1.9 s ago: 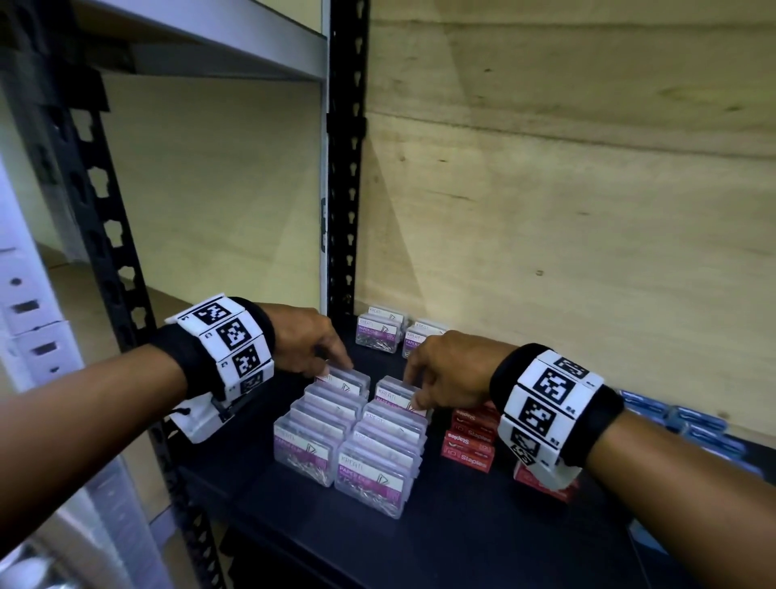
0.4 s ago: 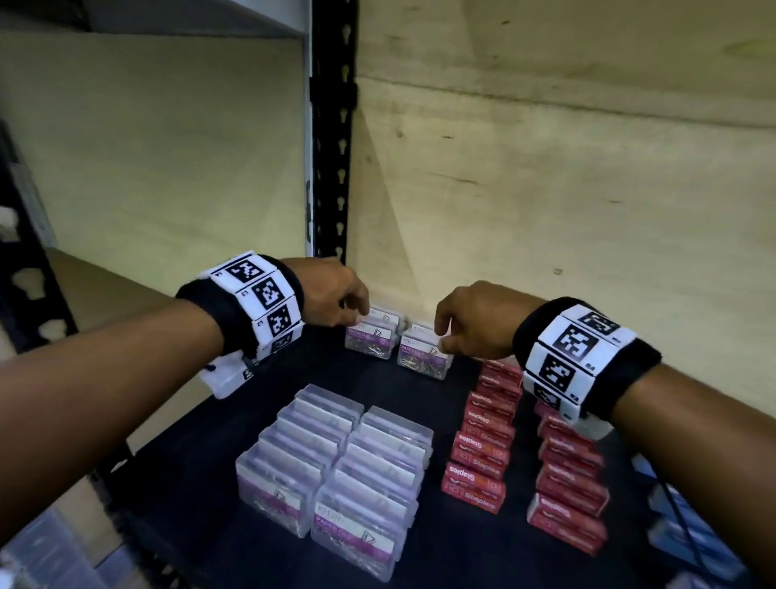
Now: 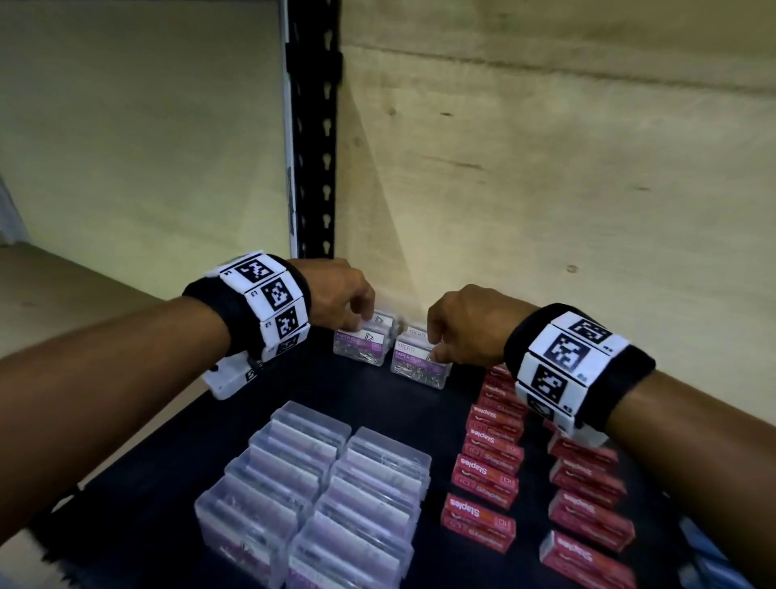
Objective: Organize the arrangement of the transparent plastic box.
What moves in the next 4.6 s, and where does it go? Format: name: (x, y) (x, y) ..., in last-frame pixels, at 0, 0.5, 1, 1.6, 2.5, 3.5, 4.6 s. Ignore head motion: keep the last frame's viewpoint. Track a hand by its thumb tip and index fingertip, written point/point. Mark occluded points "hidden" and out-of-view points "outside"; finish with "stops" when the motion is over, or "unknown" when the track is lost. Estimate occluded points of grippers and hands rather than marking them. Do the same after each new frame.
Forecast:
clear plastic paper clip box: (360, 346) (360, 347) (351, 360) (327, 396) (332, 404) stops
clear plastic paper clip box: (420, 363) (420, 364) (416, 370) (396, 420) (396, 434) (400, 428) (400, 428)
clear plastic paper clip box: (380, 323) (380, 323) (380, 323) (380, 323) (380, 323) (380, 323) (366, 354)
clear plastic paper clip box: (417, 335) (417, 335) (417, 335) (417, 335) (417, 335) (417, 335) (424, 365)
left hand: (365, 322)/(371, 316) (357, 335)/(367, 324) (343, 356)/(360, 343) (316, 378)/(350, 371) (324, 390)/(362, 392) (351, 366)/(371, 355) (361, 342)/(385, 336)
right hand: (430, 355)/(433, 341) (430, 359)/(437, 344) (420, 376)/(423, 342) (403, 422)/(408, 396) (400, 440)/(398, 421) (410, 391)/(409, 379) (428, 358)/(425, 334)

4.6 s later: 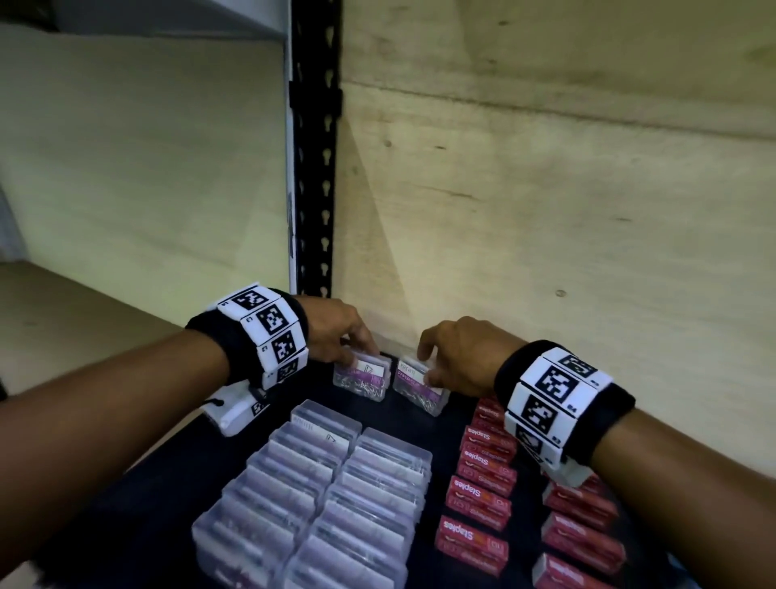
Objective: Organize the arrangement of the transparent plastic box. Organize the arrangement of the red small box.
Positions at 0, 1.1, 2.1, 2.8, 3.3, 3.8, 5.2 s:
clear plastic paper clip box: (363, 375) (351, 401) (345, 405) (347, 408) (350, 408) (352, 407) (341, 415)
clear plastic paper clip box: (420, 386) (403, 427) (400, 427) (398, 428) (397, 428) (398, 427) (405, 431)
left hand: (357, 363)/(381, 357) (339, 392)/(373, 396) (336, 392)/(373, 401) (347, 405)/(372, 408) (354, 402)/(368, 414) (360, 394)/(374, 405) (406, 389)/(409, 362)
right hand: (423, 379)/(420, 355) (409, 436)/(398, 421) (403, 436)/(395, 420) (403, 439)/(393, 422) (402, 439)/(394, 419) (396, 441)/(394, 421) (471, 454)/(480, 443)

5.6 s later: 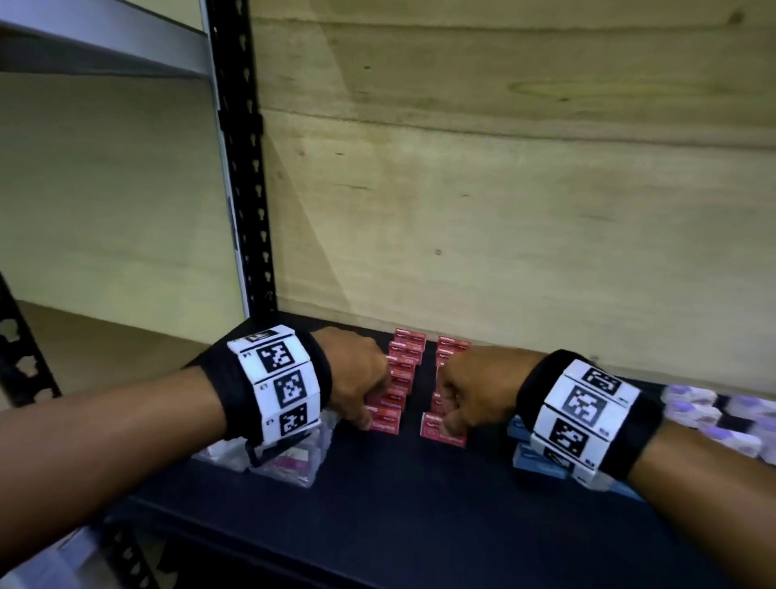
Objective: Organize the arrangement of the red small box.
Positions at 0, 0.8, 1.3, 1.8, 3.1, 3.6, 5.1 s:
small red staples box: (381, 419) (395, 533) (409, 509) stops
small red staples box: (443, 429) (523, 575) (473, 528) (472, 534) stops
small red staples box: (389, 398) (389, 398) (389, 398) (389, 398) (389, 398) (386, 399) (374, 482)
small red staples box: (441, 404) (441, 404) (441, 404) (441, 404) (441, 404) (453, 409) (490, 505)
left hand: (373, 425)/(373, 397) (393, 547)/(398, 534) (394, 521)/(407, 494) (393, 524)/(408, 492) (419, 433)/(411, 415) (386, 390)/(388, 381) (388, 474)/(385, 469)
right hand: (442, 430)/(454, 420) outside/(513, 561) (488, 544)/(474, 513) (490, 550)/(476, 517) (510, 474)/(485, 442) (465, 405)/(473, 396) (497, 505)/(515, 504)

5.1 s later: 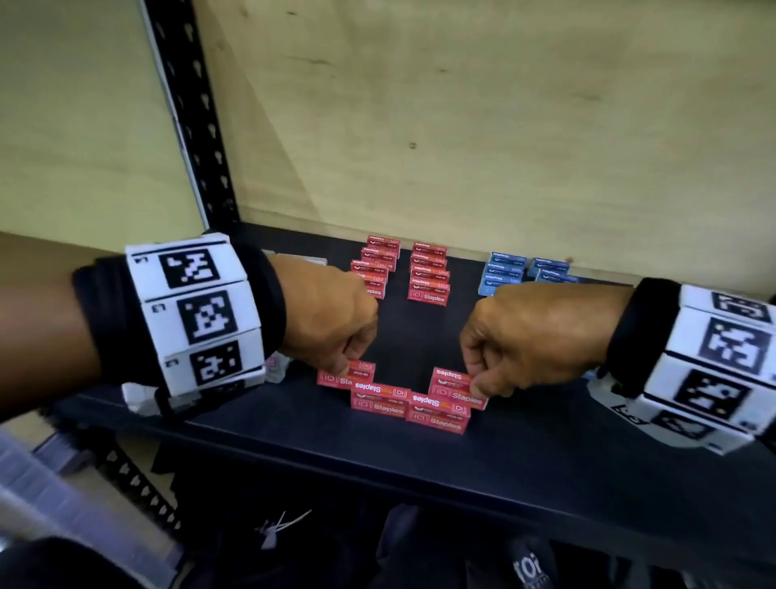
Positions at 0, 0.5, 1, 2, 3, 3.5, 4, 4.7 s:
small red staples box: (346, 375) (349, 382) (364, 381) (386, 386) (381, 381) stops
small red staples box: (458, 389) (465, 404) (457, 399) (439, 396) stops
small red staples box: (369, 285) (369, 285) (369, 285) (369, 285) (368, 285) (368, 284) (355, 363) (363, 372)
small red staples box: (428, 291) (428, 291) (428, 291) (428, 291) (428, 290) (448, 295) (463, 377) (466, 393)
left hand: (357, 365)/(355, 361) (341, 408)/(372, 376) (374, 427)/(373, 388) (394, 427)/(398, 389) (357, 270)/(362, 263) (362, 270)/(365, 268) (363, 359)/(355, 351) (376, 356)/(381, 363)
right hand: (465, 387)/(482, 386) (469, 412)/(470, 393) (441, 440)/(463, 395) (426, 437)/(437, 394) (436, 294)/(443, 281) (454, 300)/(461, 290) (471, 386)/(488, 371) (472, 372)/(474, 390)

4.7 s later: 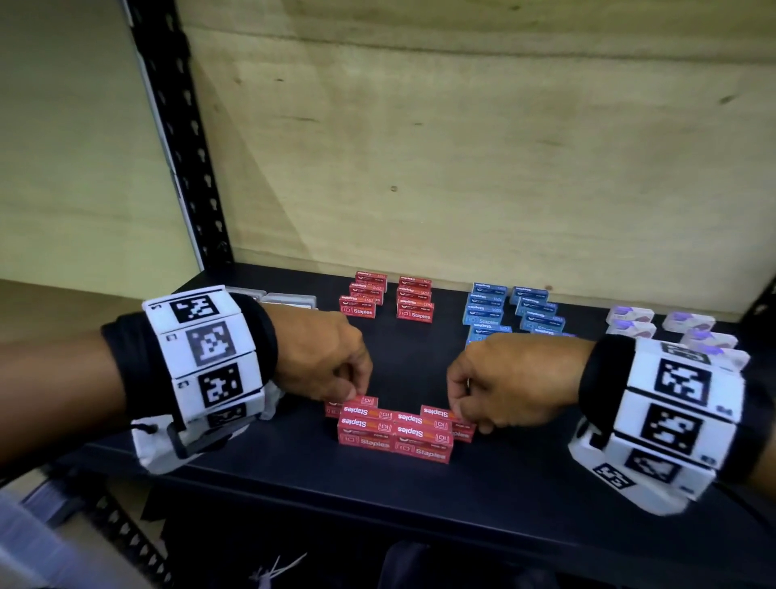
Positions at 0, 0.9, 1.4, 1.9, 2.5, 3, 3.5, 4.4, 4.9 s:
small red staples box: (350, 406) (369, 403) stops
small red staples box: (449, 421) (424, 412) stops
small red staples box: (358, 307) (358, 307) (358, 307) (356, 305) (343, 359) (340, 391) (354, 394) (371, 396) (372, 392)
small red staples box: (415, 311) (415, 311) (415, 311) (414, 310) (434, 367) (447, 400) (442, 408) (424, 401) (425, 401)
left hand: (362, 389)/(367, 396) (375, 332)/(369, 331) (348, 288)/(350, 284) (357, 289)/(356, 285) (337, 351)/(338, 345) (339, 387)/(338, 379) (342, 387)/(354, 388) (374, 386)/(383, 393) (372, 301)/(366, 303)
right hand: (454, 401)/(457, 419) (425, 349)/(439, 353) (420, 303)/(427, 291) (422, 308)/(426, 297) (441, 366)/(448, 357) (452, 403)/(463, 392) (444, 403)/(454, 408) (420, 392)/(425, 404) (424, 327)/(437, 331)

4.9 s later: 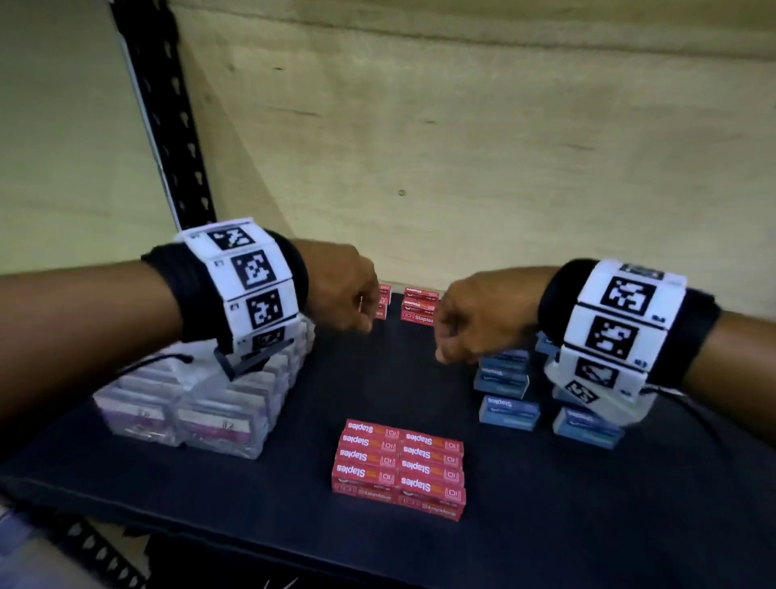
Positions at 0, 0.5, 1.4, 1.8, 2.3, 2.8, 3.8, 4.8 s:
small red staples box: (380, 310) (380, 310) (368, 318) (361, 387) (348, 413) (351, 414) (373, 411) (374, 440)
small red staples box: (418, 313) (418, 313) (433, 325) (445, 402) (454, 433) (451, 432) (432, 421) (435, 452)
left hand: (374, 321)/(368, 323) (361, 294)/(361, 283) (358, 299)/(359, 302) (346, 373)/(346, 366) (336, 414)/(334, 406) (354, 407)/(355, 414) (378, 416)/(382, 418) (361, 271)/(361, 262)
right hand: (433, 355)/(447, 358) (429, 302)/(442, 297) (445, 325)/(455, 317) (465, 408)/(477, 395) (473, 440)/(483, 434) (457, 425)/(455, 436) (434, 418)/(431, 430) (443, 286)/(449, 274)

